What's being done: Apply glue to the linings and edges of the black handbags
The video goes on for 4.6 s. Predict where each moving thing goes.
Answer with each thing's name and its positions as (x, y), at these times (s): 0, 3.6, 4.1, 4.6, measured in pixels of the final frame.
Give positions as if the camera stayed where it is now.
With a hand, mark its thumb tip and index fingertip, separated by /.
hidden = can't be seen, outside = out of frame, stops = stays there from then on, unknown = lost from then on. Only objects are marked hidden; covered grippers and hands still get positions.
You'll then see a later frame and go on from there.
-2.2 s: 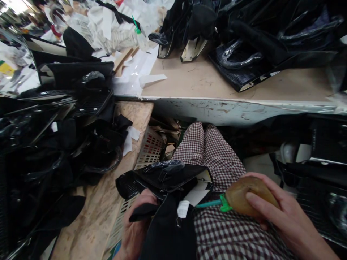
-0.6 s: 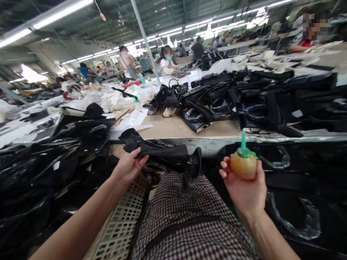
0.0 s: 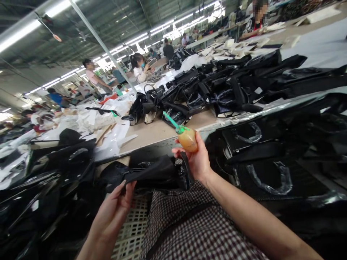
amber glue bottle with green nozzle: (187, 139) hidden (202, 138) (201, 146)
black crocodile-pattern handbag: (155, 174) (142, 122) stops
black crocodile-pattern handbag: (64, 150) (15, 111) (160, 188) (171, 192)
left hand: (123, 186)/(129, 174) (27, 138)/(37, 140) (138, 193)/(143, 189) (125, 200)/(126, 199)

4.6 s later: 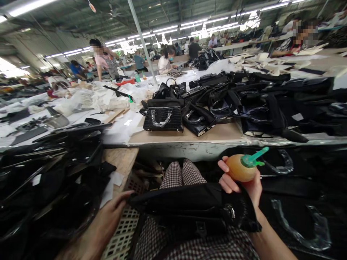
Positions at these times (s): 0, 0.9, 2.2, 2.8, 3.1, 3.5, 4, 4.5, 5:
amber glue bottle with green nozzle: (241, 168) (214, 155) (230, 178) (229, 183) (232, 195) (232, 183) (233, 196) (231, 183) (235, 195)
black crocodile-pattern handbag: (192, 212) (176, 187) (177, 198) (180, 200) stops
left hand: (133, 201)/(133, 199) (214, 201)/(229, 200) (192, 167)/(195, 167) (195, 169)/(197, 169) stops
right hand: (254, 165)/(228, 161) (225, 148)/(214, 160) (227, 177)/(230, 169) (225, 183)/(226, 174) (228, 194)/(227, 183) (228, 184)/(230, 174) (230, 194)/(228, 184) (228, 183)/(231, 173) (230, 194)/(230, 184)

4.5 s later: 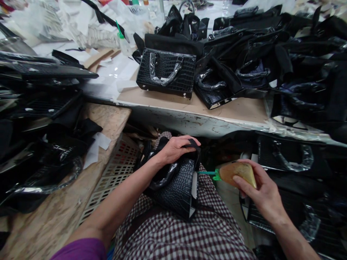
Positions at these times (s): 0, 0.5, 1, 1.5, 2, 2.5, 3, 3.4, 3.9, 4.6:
amber glue bottle with green nozzle: (237, 175) (239, 190) (275, 180) (251, 179) (221, 181) (227, 185) (231, 188) (230, 187) (229, 185) (228, 189)
black crocodile-pattern handbag: (173, 181) (173, 181) (160, 138) (152, 156) (146, 165) (153, 166) (156, 169) (154, 169) stops
left hand: (197, 150)/(200, 150) (197, 150)/(200, 150) (167, 127)/(176, 122) (156, 162)/(163, 160) (150, 176)/(158, 171) (157, 182)/(167, 176) (161, 185)/(170, 180) (158, 185)/(166, 177) (158, 179)/(164, 173) (155, 181)/(162, 176)
right hand: (234, 176)/(239, 163) (235, 189)/(235, 175) (281, 179)/(268, 169) (256, 178)/(250, 167) (219, 183)/(224, 171) (225, 186)/(232, 174) (228, 189)/(234, 177) (227, 189)/(234, 177) (226, 186)/(231, 175) (225, 190)/(229, 177)

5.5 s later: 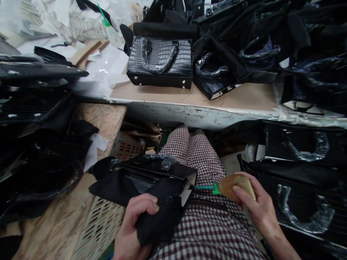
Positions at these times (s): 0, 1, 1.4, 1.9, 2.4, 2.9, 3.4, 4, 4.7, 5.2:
amber glue bottle with green nozzle: (236, 188) (233, 193) (232, 200) (231, 191) (243, 189) (246, 194) (247, 196) (293, 208) (298, 238) (261, 229)
black crocodile-pattern handbag: (149, 186) (150, 186) (150, 185) (151, 185) (152, 182) (150, 181) (149, 183) (149, 159) (189, 198) (193, 199)
left hand: (160, 215)/(154, 214) (161, 214)/(155, 212) (161, 209)/(158, 211) (162, 208)/(159, 209) (161, 200)/(158, 196) (159, 201)/(167, 186) (156, 201)/(160, 176) (141, 141)/(147, 138) (144, 186)/(144, 191) (152, 171)/(152, 167)
right hand: (234, 186)/(236, 177) (232, 189)/(232, 183) (232, 195)/(230, 186) (230, 189)/(234, 180) (249, 184)/(236, 183) (252, 190)/(241, 181) (253, 194)/(241, 186) (320, 208)/(277, 184) (343, 251)/(284, 215) (296, 233)/(249, 202)

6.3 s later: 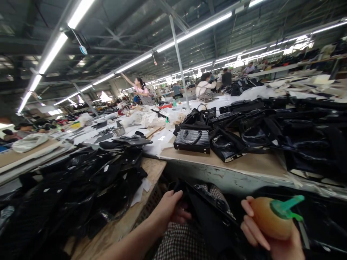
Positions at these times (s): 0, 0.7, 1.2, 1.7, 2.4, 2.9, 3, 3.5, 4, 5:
amber glue bottle with green nozzle: (271, 217) (266, 201) (263, 191) (285, 196) (294, 233) (283, 218) (283, 218) (281, 237) (281, 244) (288, 250)
black crocodile-pattern handbag: (211, 215) (184, 187) (195, 195) (211, 202) stops
left hand: (184, 193)/(184, 196) (221, 210)/(226, 203) (234, 223)/(250, 226) (217, 191)/(227, 196) (222, 180)/(224, 181) (222, 181)/(225, 182) (223, 181)/(225, 183) (224, 182)/(226, 183) (224, 180)/(226, 181) (223, 178)/(226, 179)

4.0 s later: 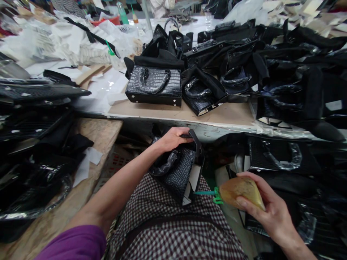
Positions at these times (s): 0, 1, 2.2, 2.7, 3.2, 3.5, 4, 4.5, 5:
amber glue bottle with green nozzle: (240, 194) (245, 199) (240, 171) (239, 176) (255, 185) (272, 187) (266, 185) (244, 143) (226, 144)
black crocodile-pattern handbag: (176, 169) (177, 168) (175, 164) (175, 165) (173, 155) (158, 150) (159, 164) (160, 167) (160, 157)
left hand: (194, 141)/(196, 141) (193, 139)/(196, 139) (193, 138)/(194, 140) (193, 139)/(194, 141) (183, 132)/(183, 134) (164, 137)/(164, 141) (167, 151)/(168, 155) (186, 167)/(181, 162) (187, 155)/(194, 155)
right hand: (238, 197)/(240, 178) (243, 200)/(243, 181) (238, 171)/(243, 161) (236, 176)/(240, 165) (264, 181)/(248, 173) (282, 183)/(265, 174) (275, 181)/(263, 173) (257, 141)/(236, 139) (246, 141)/(216, 135)

